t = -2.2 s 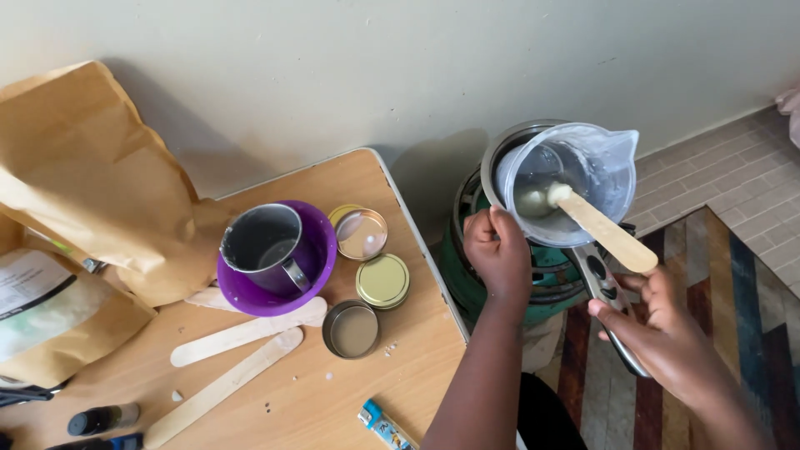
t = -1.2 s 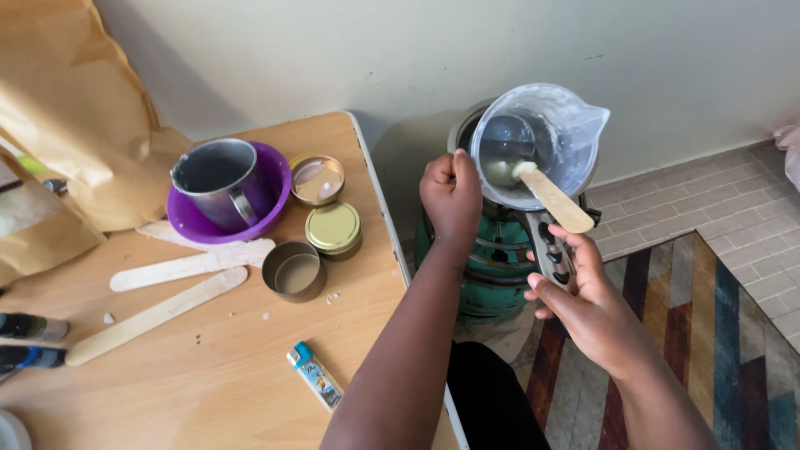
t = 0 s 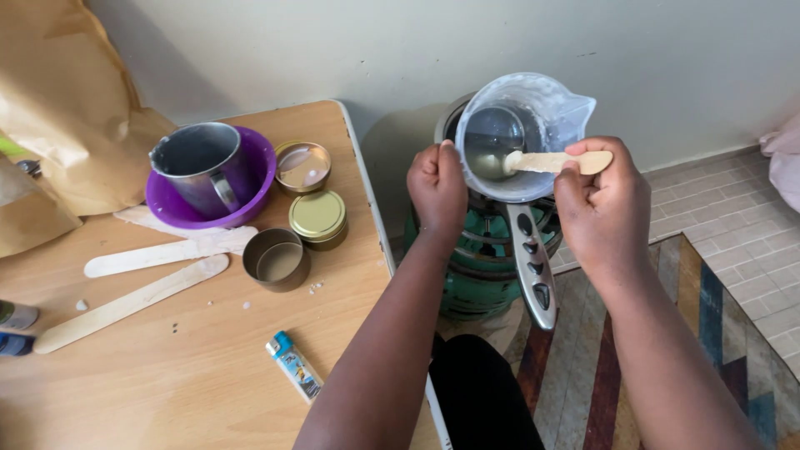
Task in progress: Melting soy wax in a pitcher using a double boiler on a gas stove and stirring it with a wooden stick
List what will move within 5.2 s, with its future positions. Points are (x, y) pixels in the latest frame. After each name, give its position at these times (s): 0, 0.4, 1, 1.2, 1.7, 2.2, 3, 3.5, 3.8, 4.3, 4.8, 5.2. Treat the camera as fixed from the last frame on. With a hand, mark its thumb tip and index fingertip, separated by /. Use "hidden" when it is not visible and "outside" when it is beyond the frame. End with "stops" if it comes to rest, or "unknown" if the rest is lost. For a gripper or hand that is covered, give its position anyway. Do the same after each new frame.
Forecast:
clear plastic pitcher: (519, 136) (520, 134) (518, 132) (517, 134) (519, 134) (519, 133) (520, 134) (520, 135) (519, 135) (506, 122) stops
wooden stirring stick: (556, 162) (538, 144) (541, 146) (544, 130) (509, 185) (534, 172) (529, 179) (537, 174) (532, 184) (521, 169) stops
steel saucepan with long handle: (516, 206) (516, 206) (516, 206) (516, 206) (516, 206) (516, 206) (516, 206) (516, 206) (516, 206) (518, 196) (522, 192) (529, 196)
left hand: (445, 146)/(446, 182) (446, 144)/(448, 182) (445, 143)/(440, 181) (444, 143)/(439, 181) (445, 143)/(445, 183) (443, 143)/(443, 183) (441, 143)/(449, 184) (443, 142)/(443, 179) (442, 142)/(441, 179) (427, 137)/(439, 176) (428, 137)/(428, 174) (432, 138)/(430, 174)
right hand: (571, 166)/(569, 154) (549, 149)/(542, 145) (564, 149)/(542, 143) (566, 141)/(542, 145) (546, 234)/(518, 198) (575, 180)/(550, 171) (536, 179)/(517, 172) (543, 186)/(532, 164) (564, 236)/(587, 228) (534, 254)/(520, 251) (553, 256)/(536, 247) (573, 255)/(553, 247)

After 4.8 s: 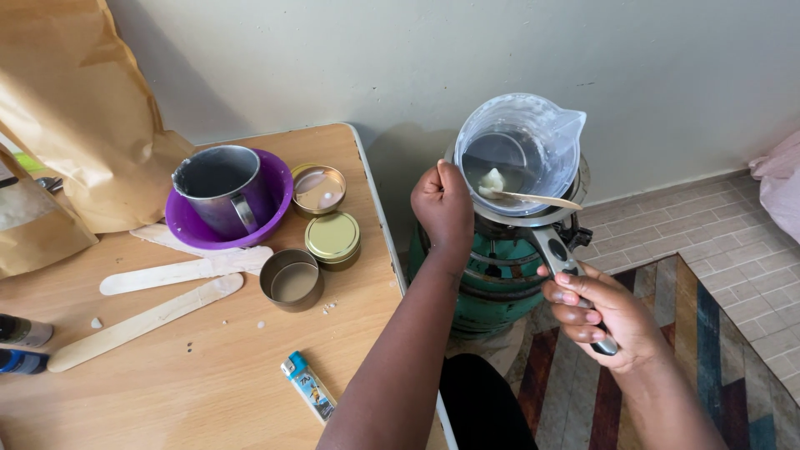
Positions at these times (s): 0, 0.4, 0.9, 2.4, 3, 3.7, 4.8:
right hand: (561, 282)/(544, 273) (581, 281)/(560, 273) (584, 278)/(562, 271) (579, 290)/(552, 278) (587, 285)/(554, 273) (580, 284)/(553, 268) (597, 284)/(555, 274)

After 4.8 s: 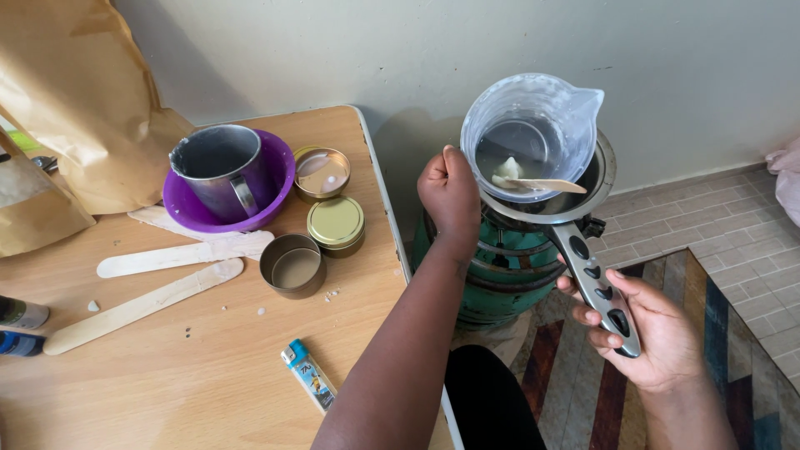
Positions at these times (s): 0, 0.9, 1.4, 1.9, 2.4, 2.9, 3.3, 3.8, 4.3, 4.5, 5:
clear plastic pitcher: (529, 136) (535, 145) (541, 150) (544, 151) (544, 149) (540, 146) (534, 143) (532, 142) (541, 161) stops
wooden stirring stick: (540, 185) (545, 193) (545, 200) (549, 201) (549, 200) (546, 195) (543, 190) (539, 189) (541, 206) (542, 204) (543, 200)
left hand: (450, 152)/(447, 186) (458, 152)/(465, 189) stops
right hand: (612, 275)/(568, 265) (502, 275)/(523, 300) (493, 259)/(516, 286) (485, 254)/(517, 283) (491, 248)/(513, 280) (488, 252)/(510, 276) (489, 250)/(509, 274) (484, 250)/(510, 272) (488, 249)/(511, 265) stops

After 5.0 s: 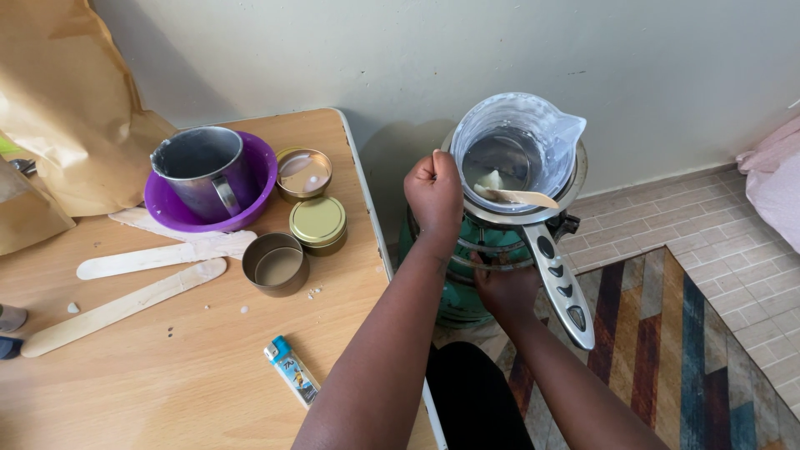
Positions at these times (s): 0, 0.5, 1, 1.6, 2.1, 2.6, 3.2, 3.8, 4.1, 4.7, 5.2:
clear plastic pitcher: (514, 155) (514, 154) (506, 146) (490, 140) (496, 141) (515, 151) (521, 158) (514, 148) (511, 147) (503, 141) (499, 146)
wooden stirring stick: (518, 196) (519, 195) (513, 188) (473, 175) (453, 171) (468, 181) (484, 198) (477, 192) (475, 191) (470, 186) (465, 189)
left hand: (438, 155)/(445, 188) (438, 155)/(447, 188) (435, 157)/(438, 187) (429, 164)/(433, 184) (429, 159)/(437, 185) (437, 154)/(450, 186) (447, 156)/(450, 192) (438, 154)/(445, 188) (436, 153)/(443, 188) (430, 154)/(439, 187) (424, 157)/(420, 186)
right hand: (468, 244)/(490, 256) (467, 248)/(487, 254) (468, 246)/(490, 258) (471, 246)/(490, 259) (468, 244)/(490, 263) (469, 246)/(491, 265) (466, 244)/(488, 260) (465, 245)/(488, 270) (466, 249)/(492, 281) (467, 253)/(490, 264) (510, 306)/(512, 274)

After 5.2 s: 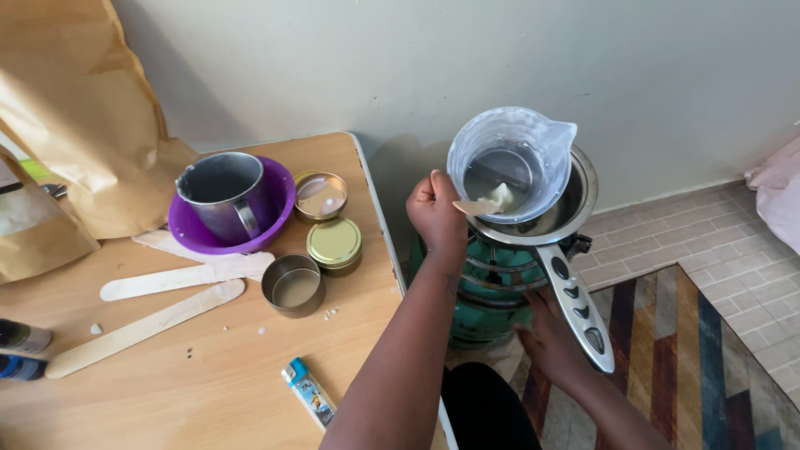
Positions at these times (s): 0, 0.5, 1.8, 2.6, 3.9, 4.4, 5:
clear plastic pitcher: (509, 165) (511, 163) (514, 162) (510, 143) (542, 126) (528, 149) (520, 154)
wooden stirring stick: (476, 206) (479, 203) (479, 204) (478, 193) (498, 174) (492, 192) (487, 195)
steel saucepan with long handle: (539, 235) (538, 233) (532, 227) (541, 210) (561, 203) (547, 216) (542, 223)
left hand: (436, 176)/(432, 203) (437, 174)/(434, 205) (438, 172)/(436, 203) (434, 163)/(432, 196) (455, 146)/(453, 183) (451, 160)/(448, 196) (446, 162)/(444, 196)
right hand: (521, 323)/(522, 290) (587, 271)/(546, 277) (558, 267)/(536, 265) (580, 252)/(557, 250) (606, 244)/(582, 246) (584, 254)/(564, 256) (575, 264)/(550, 263)

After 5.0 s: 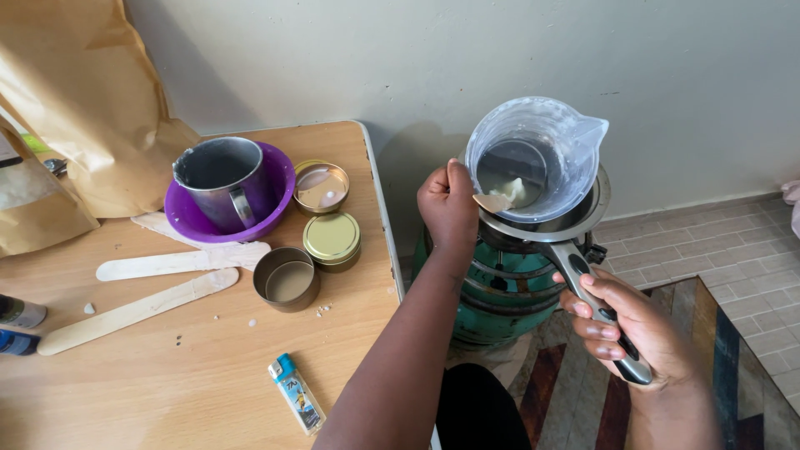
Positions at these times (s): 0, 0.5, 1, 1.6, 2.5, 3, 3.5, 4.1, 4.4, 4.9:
right hand: (585, 281)/(558, 278) (586, 284)/(556, 279) (595, 285)/(554, 278) (604, 297)/(564, 287) (518, 329)/(537, 302) (497, 298)/(511, 294) (483, 286)/(502, 308) stops

